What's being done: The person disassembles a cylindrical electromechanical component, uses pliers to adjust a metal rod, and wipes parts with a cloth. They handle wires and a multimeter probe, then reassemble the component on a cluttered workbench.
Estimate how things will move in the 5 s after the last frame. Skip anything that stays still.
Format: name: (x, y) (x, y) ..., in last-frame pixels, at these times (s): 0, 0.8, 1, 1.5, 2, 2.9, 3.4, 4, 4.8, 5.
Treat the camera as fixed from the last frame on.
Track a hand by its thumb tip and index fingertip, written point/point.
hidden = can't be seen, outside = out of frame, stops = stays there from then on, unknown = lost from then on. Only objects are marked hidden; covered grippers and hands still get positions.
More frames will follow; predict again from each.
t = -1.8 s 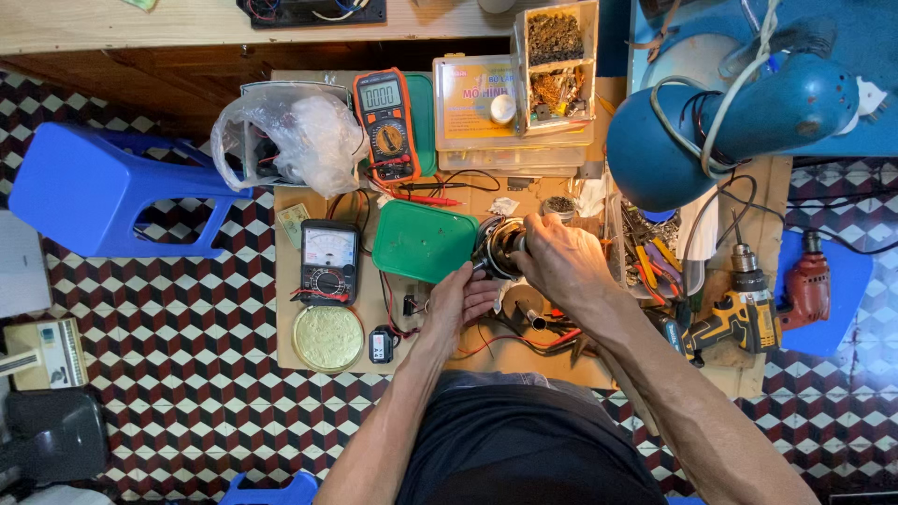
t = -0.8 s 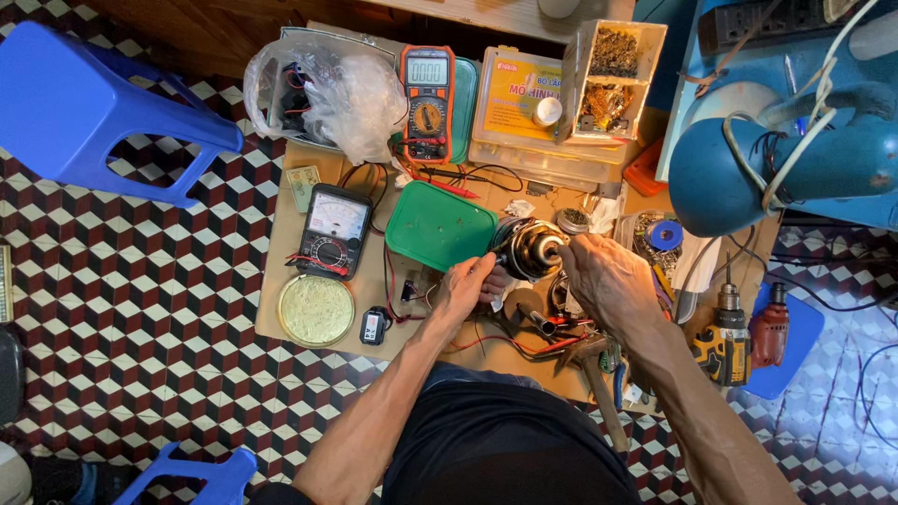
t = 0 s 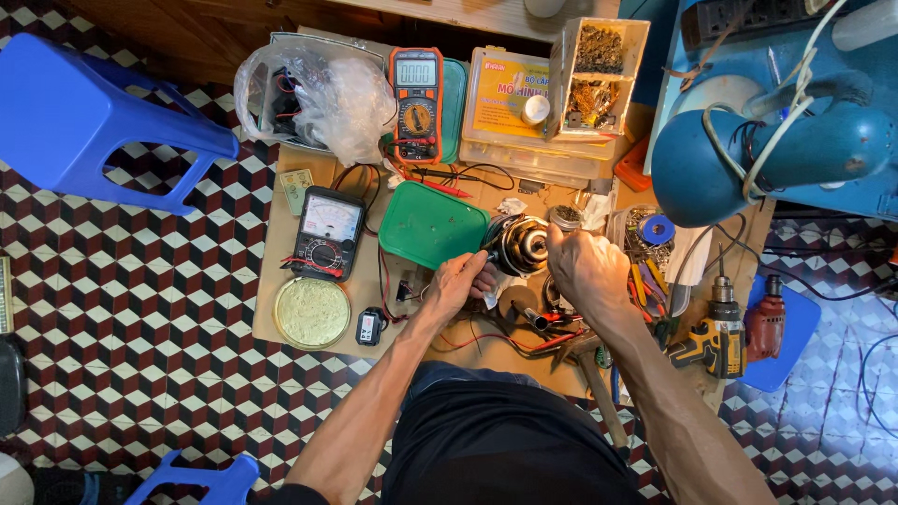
electric fan motor with shaft: (519, 244) (517, 247) (513, 246) (513, 243) (511, 244) (603, 299) (620, 286) (628, 279) (620, 278) (621, 276)
left hand: (480, 254)/(491, 270) (481, 255)/(490, 273) (483, 254)/(493, 275) (483, 255)/(492, 275) (481, 257)/(499, 280) (610, 310)/(611, 302) (644, 303)/(639, 299) (641, 294)/(638, 281) (632, 291)/(627, 283) (627, 290)/(625, 286)
right hand: (549, 227)/(568, 271) (538, 241)/(572, 267) (504, 274)/(551, 221) (510, 279)/(548, 226) (511, 277)/(551, 222) (649, 360)/(670, 332) (637, 334)/(626, 322) (654, 319)/(626, 335) (640, 323)/(610, 331) (658, 319)/(609, 335)

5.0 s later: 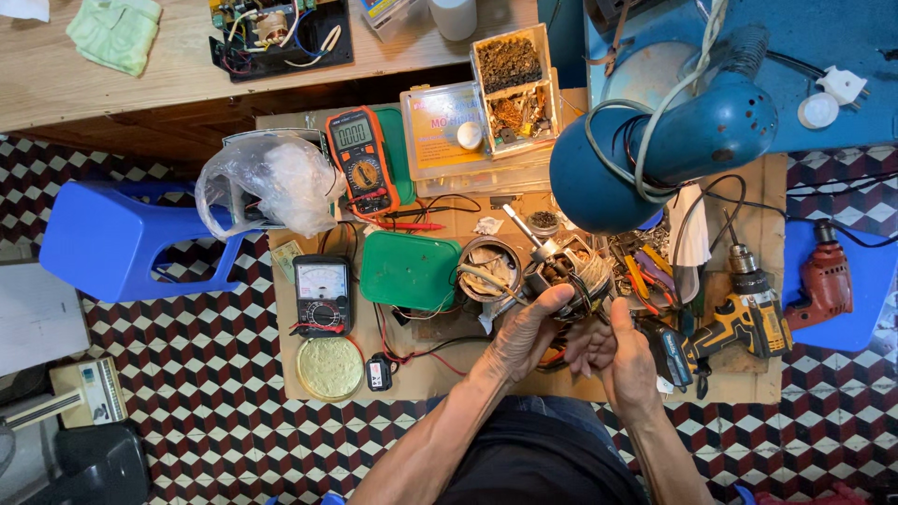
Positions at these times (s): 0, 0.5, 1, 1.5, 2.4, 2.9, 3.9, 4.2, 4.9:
electric fan motor with shaft: (568, 274) (557, 275) (550, 273) (548, 270) (551, 271) (551, 270) (547, 268) (543, 266) (524, 268)
left hand: (560, 293)/(571, 284) (551, 288)/(561, 274) (543, 281)/(552, 266) (542, 281)/(553, 269) (544, 283)/(553, 274) (544, 282)/(555, 274) (537, 278)/(549, 270) (535, 276)/(544, 266) (516, 270)/(534, 261)
right hand: (626, 307)/(579, 334) (613, 307)/(582, 337) (613, 303)/(576, 333) (601, 305)/(575, 330) (593, 312)/(574, 327) (590, 314)/(573, 328) (584, 311)/(566, 322) (585, 309)/(566, 320) (578, 305)/(556, 312)

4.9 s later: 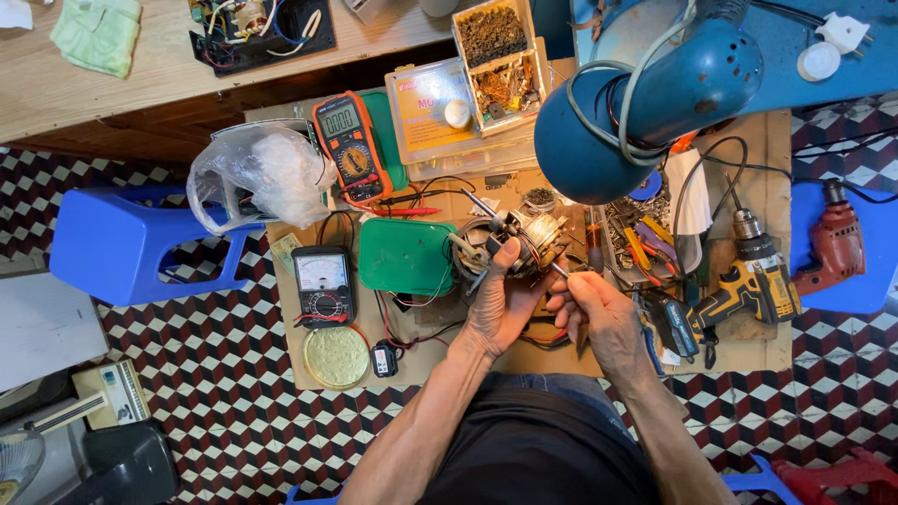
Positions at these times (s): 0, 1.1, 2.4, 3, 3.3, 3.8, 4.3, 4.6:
electric fan motor with shaft: (522, 245) (484, 252) (527, 279) (493, 251) (490, 252) stops
left hand: (511, 247)/(531, 237) (457, 252)/(477, 240) (510, 263)/(521, 267) (459, 230)/(506, 238) (456, 239)/(501, 249) (455, 256)/(477, 269) (439, 316)/(449, 301) (440, 357)/(450, 341)
right hand: (579, 279)/(556, 288) (536, 283)/(539, 261) (582, 310)/(573, 272) (525, 262)/(520, 241) (522, 259)/(515, 243) (582, 290)/(576, 268) (576, 332)/(609, 299) (546, 306)/(563, 250)

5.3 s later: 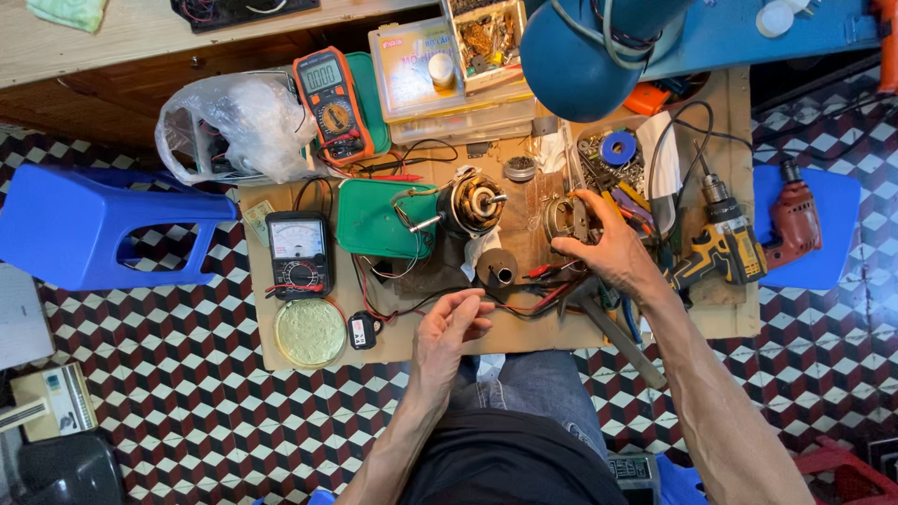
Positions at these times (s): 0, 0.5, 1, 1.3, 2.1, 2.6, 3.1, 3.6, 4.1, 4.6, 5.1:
round metal motor end cap: (565, 222) (570, 217) (578, 217) (566, 223) (562, 223) (589, 224) (597, 226) (592, 228) stops
left hand: (469, 303)/(480, 296) (501, 246)/(507, 238) (538, 197)/(573, 203) (531, 187)/(584, 187) (523, 190)/(575, 191) (537, 210)/(546, 203) (580, 236)/(578, 218) (592, 237)/(584, 225) (588, 236)/(586, 222) (589, 231)/(584, 221) (586, 243)/(589, 210)
right hand: (559, 246)/(579, 197) (555, 246)/(584, 181) (558, 246)/(598, 184) (546, 250)/(581, 183) (568, 194)/(561, 185) (619, 188)/(592, 182) (631, 195)/(598, 183) (619, 197)/(593, 189) stops

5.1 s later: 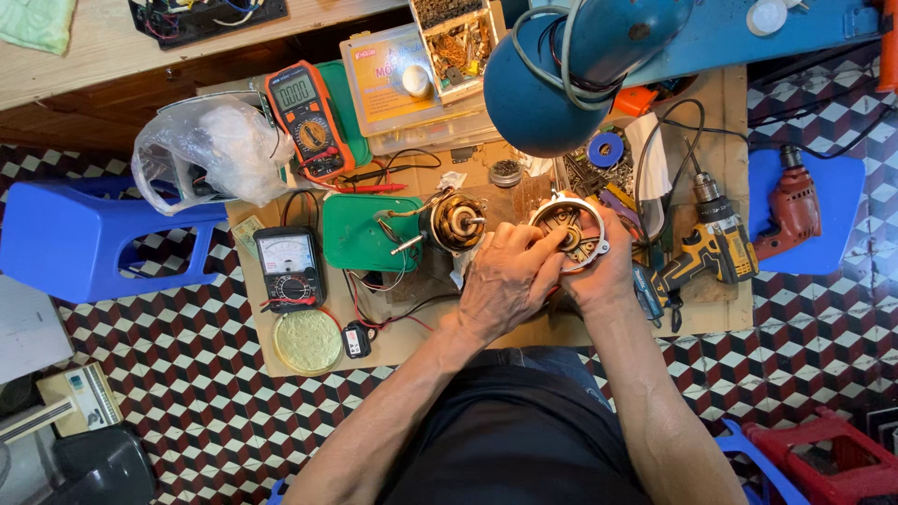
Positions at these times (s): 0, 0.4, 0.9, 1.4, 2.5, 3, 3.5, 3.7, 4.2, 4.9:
round metal motor end cap: (568, 236) (566, 236) (564, 235) (566, 230) (572, 228) (583, 233) (597, 243) stops
left hand: (560, 262)/(562, 228) (565, 271)/(567, 232) (558, 253)/(561, 235) (562, 250)/(562, 231) (567, 239)/(560, 232) (524, 241)/(517, 235) (517, 237)/(519, 224) (532, 247)/(531, 234) (511, 242)/(518, 250) (466, 270)/(473, 262)
right hand: (598, 203)/(569, 195) (595, 205)/(566, 197) (592, 199)/(566, 193) (594, 197)/(567, 189) (597, 197)/(573, 189) (613, 197)/(581, 188) (626, 213)/(601, 197) (628, 211)/(602, 194) (631, 210)/(605, 193) (628, 211)/(599, 197)

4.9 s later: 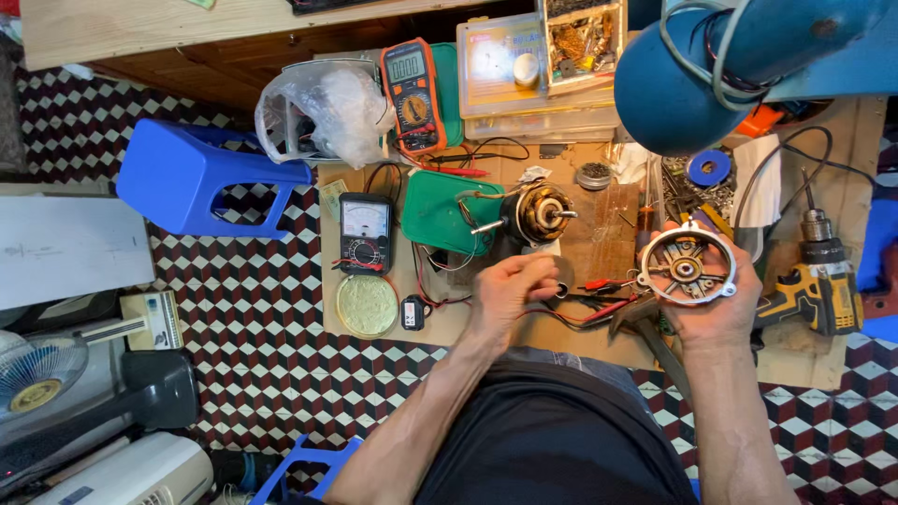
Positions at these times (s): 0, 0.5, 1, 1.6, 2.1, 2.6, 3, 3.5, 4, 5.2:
round metal motor end cap: (686, 267) (677, 269) (717, 297) outside outside (821, 284) (790, 270) (776, 247) (755, 247) (758, 253)
white tissue sheet: (758, 181) (758, 181) (758, 181) (813, 178) (842, 203) (850, 250) (788, 245) (772, 221) (721, 224) (720, 240)
left hand: (539, 268)/(545, 263) (433, 208)/(433, 198) (451, 214)/(454, 201) (839, 212)/(807, 195) (842, 210)/(824, 218) (843, 318)/(866, 279) (784, 295)/(793, 279) (772, 254)/(779, 238) (711, 229)/(705, 226) (709, 232)/(713, 216)
right hand: (726, 240)/(694, 220) (713, 236)/(680, 217) (776, 271)/(736, 250) outside outside (861, 260)/(832, 244) (833, 244)/(803, 229) (819, 211)/(781, 200) (801, 215)/(767, 203) (804, 219)/(769, 208)

